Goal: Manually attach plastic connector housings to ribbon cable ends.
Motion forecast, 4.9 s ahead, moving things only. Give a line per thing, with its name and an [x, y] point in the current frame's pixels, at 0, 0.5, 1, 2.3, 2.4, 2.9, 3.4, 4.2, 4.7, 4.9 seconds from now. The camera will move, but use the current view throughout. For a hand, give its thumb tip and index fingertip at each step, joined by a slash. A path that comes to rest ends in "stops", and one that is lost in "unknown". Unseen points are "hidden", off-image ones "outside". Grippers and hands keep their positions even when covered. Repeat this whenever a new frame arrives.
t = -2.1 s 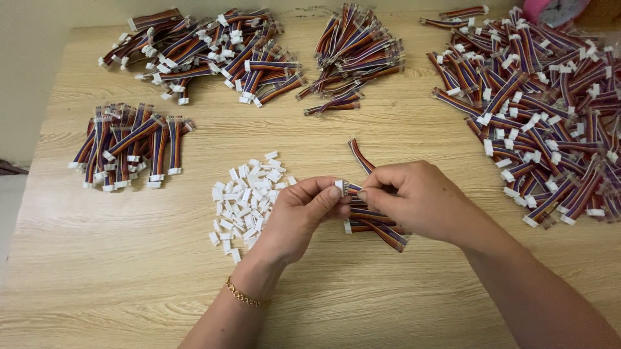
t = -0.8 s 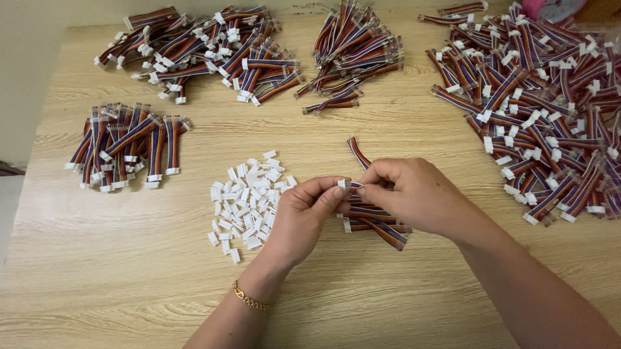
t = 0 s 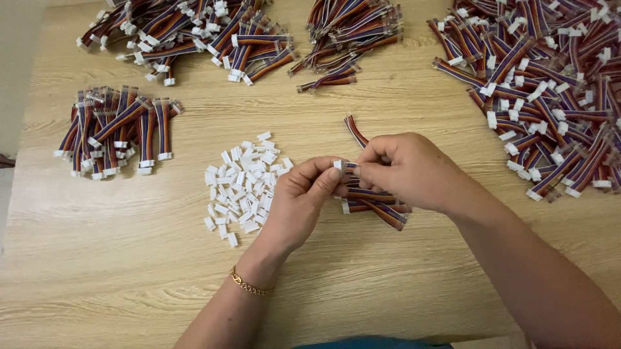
multicolored ribbon cable: [361, 171] [363, 171] [364, 170] [360, 170] [361, 169] [367, 171] [366, 177] [367, 180] stops
white plastic connector housing: [338, 167] [338, 167] [340, 167] [337, 168] [339, 169] [342, 172] [340, 171] [344, 178] stops
left hand: [332, 171]/[342, 163] [334, 173]/[343, 164] [336, 173]/[344, 164] [337, 174]/[346, 167] [337, 175]/[345, 168] [345, 179]/[352, 173] [339, 176]/[349, 172] [344, 185]/[351, 178] stops
right hand: [362, 177]/[360, 180] [365, 177]/[360, 181] [367, 173]/[363, 184] [361, 166]/[358, 176] [361, 167]/[359, 174] [359, 174]/[359, 180] [368, 182]/[368, 191] [368, 184]/[370, 196] [367, 188]/[367, 204] [365, 180]/[371, 199]

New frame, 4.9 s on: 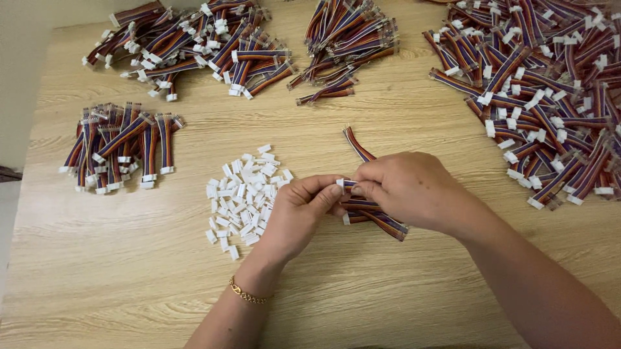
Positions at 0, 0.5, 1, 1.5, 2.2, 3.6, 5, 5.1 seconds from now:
white plastic connector housing: [340, 183] [340, 184] [320, 174] [329, 184] stops
multicolored ribbon cable: [359, 149] [359, 149] [359, 149] [365, 145] [340, 172] [365, 177] [351, 176] [345, 143]
left hand: [338, 187]/[346, 179] [340, 189]/[346, 179] [319, 177]/[327, 169] [332, 186]/[319, 161] [349, 177]/[352, 171] [354, 191]/[362, 196] [342, 184]/[345, 185] [329, 154]/[334, 138]
right hand: [362, 183]/[368, 202] [360, 187]/[367, 197] [384, 141]/[377, 145] [369, 161]/[384, 155] [366, 169]/[360, 142] [382, 157]/[374, 150] [361, 172]/[367, 180] [367, 148]/[364, 156]

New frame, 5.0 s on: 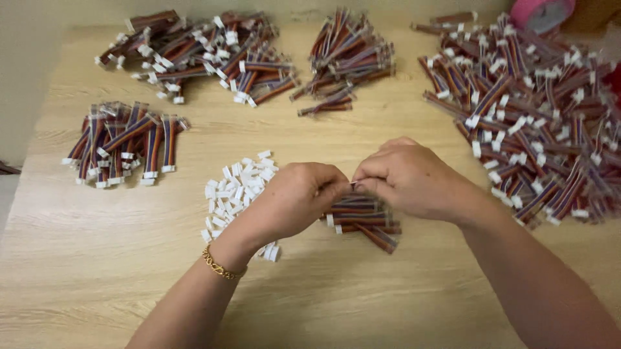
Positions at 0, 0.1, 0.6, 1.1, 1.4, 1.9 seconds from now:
multicolored ribbon cable: [352, 183] [350, 151] [343, 140] [342, 155] [346, 160] [348, 167]
left hand: [340, 193]/[343, 195] [330, 163]/[334, 150] [335, 141]/[335, 137] [323, 148]/[330, 147] [334, 147]/[340, 147] [326, 152]/[339, 151]
right hand: [358, 183]/[363, 192] [364, 161]/[362, 169] [341, 148]/[335, 153] [337, 151]/[332, 164] [337, 155]/[332, 163] [347, 168]/[343, 175]

